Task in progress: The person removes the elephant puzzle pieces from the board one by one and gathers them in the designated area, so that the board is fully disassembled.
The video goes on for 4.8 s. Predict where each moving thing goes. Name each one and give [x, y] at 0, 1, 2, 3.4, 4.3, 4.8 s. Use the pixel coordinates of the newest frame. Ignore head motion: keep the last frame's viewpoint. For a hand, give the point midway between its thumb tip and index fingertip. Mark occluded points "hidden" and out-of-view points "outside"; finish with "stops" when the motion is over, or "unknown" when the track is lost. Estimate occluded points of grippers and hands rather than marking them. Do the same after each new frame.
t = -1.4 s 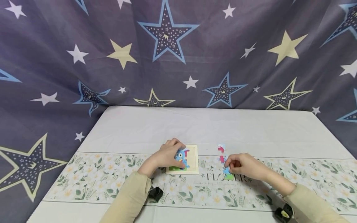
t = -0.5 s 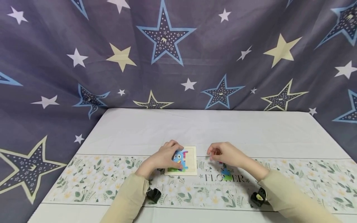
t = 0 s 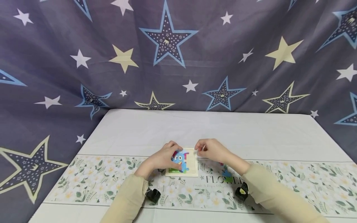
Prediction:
light blue elephant forehead puzzle piece: [184, 152] [182, 152] [182, 152] [182, 151] [185, 150] [192, 149]
right hand: [193, 152] [181, 152] [181, 153] [180, 153] [183, 149] [191, 147]

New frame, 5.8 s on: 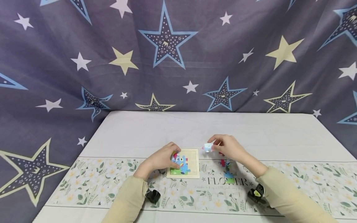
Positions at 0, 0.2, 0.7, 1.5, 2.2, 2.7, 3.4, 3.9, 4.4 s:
light blue elephant forehead puzzle piece: [208, 147] [211, 147] [216, 146] [225, 145] [234, 148] [236, 149] stops
right hand: [206, 145] [209, 144] [215, 143] [224, 142] [231, 145] [235, 146] [234, 147] [234, 147] [228, 145]

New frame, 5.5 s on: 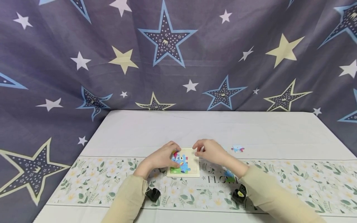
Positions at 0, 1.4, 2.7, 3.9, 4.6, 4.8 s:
blue elephant eye puzzle piece: [183, 159] [183, 158] [183, 157] [203, 155] [224, 153] [231, 153]
right hand: [190, 151] [180, 160] [181, 157] [202, 149] [224, 148] [230, 148]

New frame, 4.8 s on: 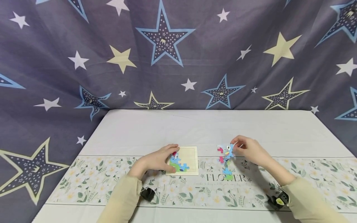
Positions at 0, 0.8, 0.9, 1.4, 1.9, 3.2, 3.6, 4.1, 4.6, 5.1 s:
blue elephant eye puzzle piece: [229, 151] [239, 156] [239, 157] [239, 157] [238, 157] stops
right hand: [228, 146] [236, 151] [236, 151] [235, 151] [234, 152] [229, 150] [210, 149] [188, 154] [178, 164] [177, 167]

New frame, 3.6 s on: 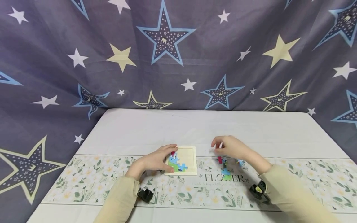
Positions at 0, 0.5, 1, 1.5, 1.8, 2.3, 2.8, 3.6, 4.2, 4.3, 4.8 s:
blue and green elephant feet puzzle piece: [182, 168] [182, 168] [182, 168] [182, 168] [179, 167] [180, 166] [180, 165] [192, 159] [212, 155] [215, 155] [229, 159]
right hand: [209, 149] [187, 154] [177, 164] [176, 167] [176, 167] [176, 167] [177, 163] [189, 157] [208, 153] [211, 153] [226, 154]

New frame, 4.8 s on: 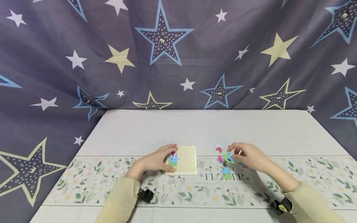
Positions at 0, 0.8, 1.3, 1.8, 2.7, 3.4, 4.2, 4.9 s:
blue and green elephant feet puzzle piece: [228, 157] [242, 172] [242, 173] [242, 173] [246, 173] stops
right hand: [225, 153] [236, 167] [239, 168] [238, 169] [222, 157] [196, 152] [174, 150] [169, 152]

